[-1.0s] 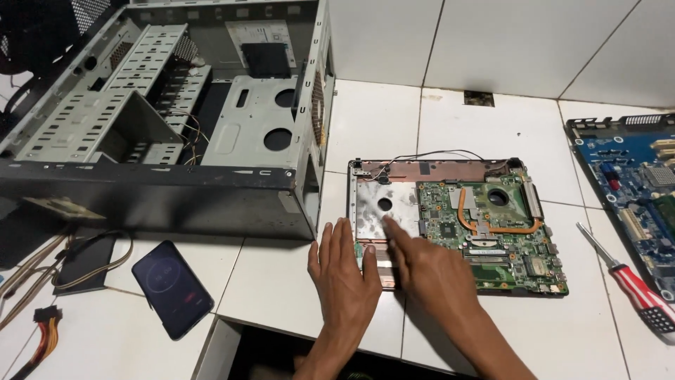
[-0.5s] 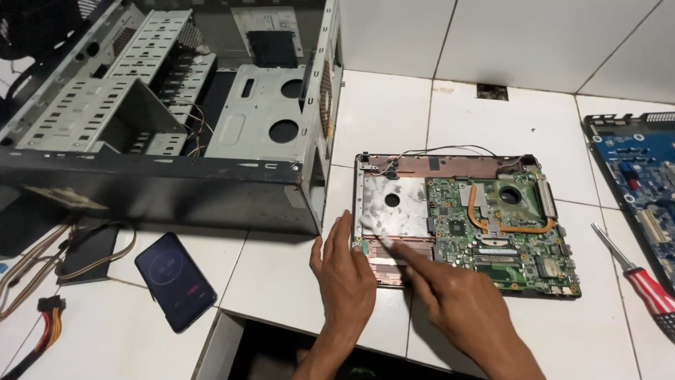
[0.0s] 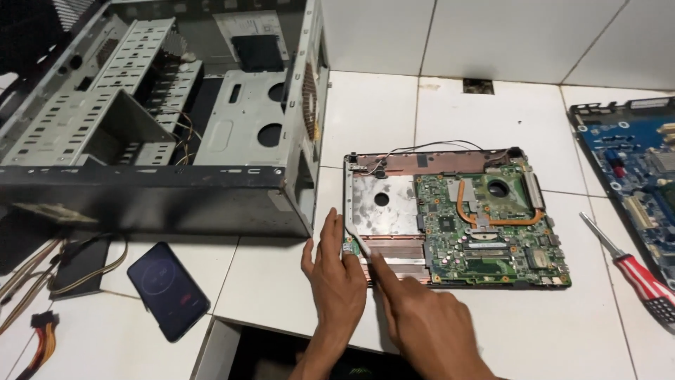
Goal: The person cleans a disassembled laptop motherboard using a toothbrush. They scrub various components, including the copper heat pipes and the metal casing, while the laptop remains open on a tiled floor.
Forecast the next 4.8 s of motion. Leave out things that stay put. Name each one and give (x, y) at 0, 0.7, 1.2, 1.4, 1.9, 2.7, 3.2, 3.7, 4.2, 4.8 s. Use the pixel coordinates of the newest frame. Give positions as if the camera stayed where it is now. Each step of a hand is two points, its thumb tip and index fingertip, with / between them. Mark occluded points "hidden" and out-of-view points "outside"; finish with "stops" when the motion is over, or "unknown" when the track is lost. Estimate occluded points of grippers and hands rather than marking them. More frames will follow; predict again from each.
white toothbrush: (365, 249) (372, 187) (416, 262) (423, 257) (416, 265) (399, 302) (441, 294) (460, 295) (454, 283) (440, 247)
left hand: (347, 256)/(338, 210) (346, 257)/(341, 212) (345, 253)/(344, 214) (344, 253)/(342, 214) (343, 254)/(343, 214) (343, 253)/(343, 216) (344, 254)/(344, 217) (343, 255)/(342, 216) (366, 249)/(364, 223) (364, 253)/(366, 225)
right hand: (383, 295)/(373, 253) (389, 240)/(381, 197) (432, 316)/(427, 273) (462, 308)/(438, 261) (438, 319)/(428, 274) (441, 348)/(417, 315) (496, 342)/(462, 294) (513, 340)/(481, 294) (473, 347)/(468, 295) (434, 305)/(445, 262)

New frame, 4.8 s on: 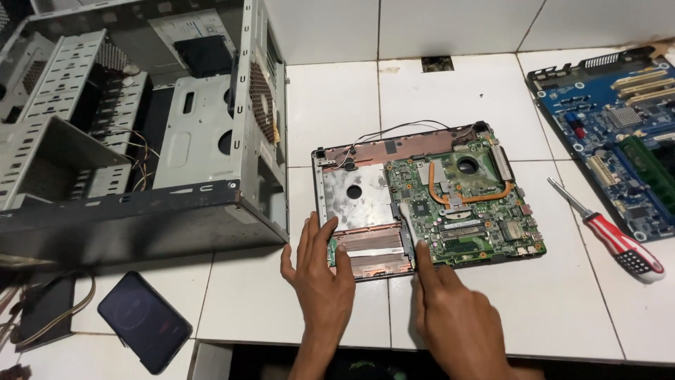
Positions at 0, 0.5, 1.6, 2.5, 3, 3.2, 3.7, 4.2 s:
white toothbrush: (415, 234) (417, 241) (437, 223) (467, 265) (473, 255) (489, 264) (464, 289) (493, 271)
right hand: (416, 294)/(421, 249) (420, 291)/(424, 245) (458, 275)/(444, 233) (502, 318)/(477, 276) (494, 306)/(483, 268) (504, 314)/(487, 278) (521, 333)/(488, 293) (546, 307)/(508, 272)

